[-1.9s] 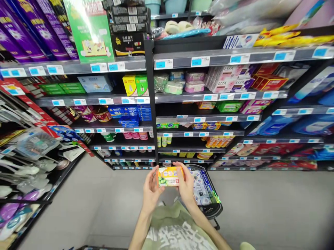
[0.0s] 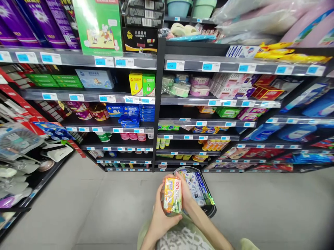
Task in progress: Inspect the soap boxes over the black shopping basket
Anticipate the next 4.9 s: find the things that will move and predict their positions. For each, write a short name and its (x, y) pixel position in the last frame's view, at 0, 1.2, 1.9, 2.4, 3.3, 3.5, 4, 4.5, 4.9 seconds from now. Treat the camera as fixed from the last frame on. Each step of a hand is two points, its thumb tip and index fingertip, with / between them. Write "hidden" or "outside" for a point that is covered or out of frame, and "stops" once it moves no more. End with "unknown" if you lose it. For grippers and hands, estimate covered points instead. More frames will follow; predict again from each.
orange and white soap box: (172, 195) (162, 178) (168, 182) (169, 183) (167, 183) (166, 183) (167, 183) (167, 183) (165, 186)
left hand: (181, 216)/(164, 183) (170, 189)/(149, 173) (163, 187)/(160, 180) (163, 185)/(163, 180) (161, 186)/(161, 180) (161, 186)/(161, 180) (161, 186)/(161, 179) (160, 186)/(160, 179) (158, 188)/(159, 181)
right hand: (175, 172)/(166, 175) (167, 185)/(167, 170) (177, 174)/(173, 172) (176, 174)/(173, 175) (174, 175)/(171, 175) (174, 175)/(171, 175) (175, 175)/(171, 176) (175, 175)/(171, 175) (167, 184)/(170, 173)

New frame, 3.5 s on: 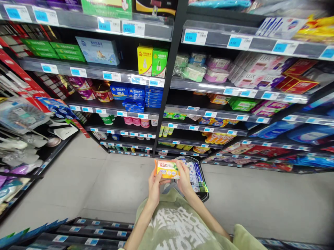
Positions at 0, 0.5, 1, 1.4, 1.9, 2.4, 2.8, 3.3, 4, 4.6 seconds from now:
orange and white soap box: (167, 169) (167, 169) (168, 169) (165, 171) (170, 168) (166, 176) (158, 173) stops
left hand: (162, 171)/(162, 165) (162, 170)/(162, 164) (161, 170)/(161, 164) (159, 172)/(160, 166) (165, 179)/(155, 165) (163, 181)/(161, 171) (162, 176)/(154, 168) (153, 171)/(155, 166) (146, 172)/(149, 165) (145, 172)/(149, 166)
right hand: (176, 162)/(172, 162) (177, 162)/(173, 162) (177, 162)/(173, 162) (168, 169)/(172, 159) (170, 168)/(174, 161) (165, 175)/(163, 167) (165, 172)/(163, 166) (164, 179)/(164, 166) stops

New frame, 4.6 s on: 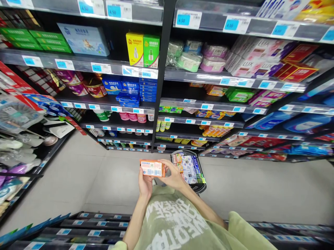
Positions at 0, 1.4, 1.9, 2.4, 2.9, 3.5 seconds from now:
orange and white soap box: (152, 168) (157, 169) (161, 168) (156, 169) stops
left hand: (141, 167)/(145, 160) (148, 166)/(147, 163) (157, 174)/(157, 163) (152, 175)/(157, 167) (140, 175)/(153, 163) (139, 172)/(153, 162)

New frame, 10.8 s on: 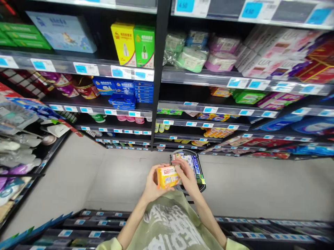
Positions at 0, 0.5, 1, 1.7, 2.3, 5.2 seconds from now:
orange and white soap box: (168, 176) (185, 181) (184, 182) (184, 183) (174, 179) (212, 93)
left hand: (174, 191)/(164, 168) (180, 186)/(184, 172) (176, 188)/(173, 170) (177, 189)/(174, 173) (168, 183)/(175, 170) (167, 178)/(170, 174)
right hand: (178, 165)/(174, 160) (192, 170)/(172, 163) (199, 172)/(175, 162) (198, 173)/(175, 162) (178, 168)/(167, 165) (207, 101)/(209, 97)

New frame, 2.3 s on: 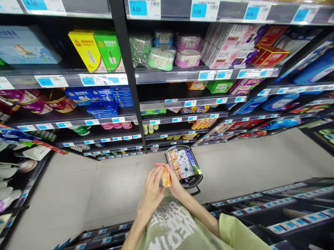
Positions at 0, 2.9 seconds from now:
orange and white soap box: (165, 177) (188, 89)
right hand: (167, 165)/(158, 165) (185, 97)/(186, 93)

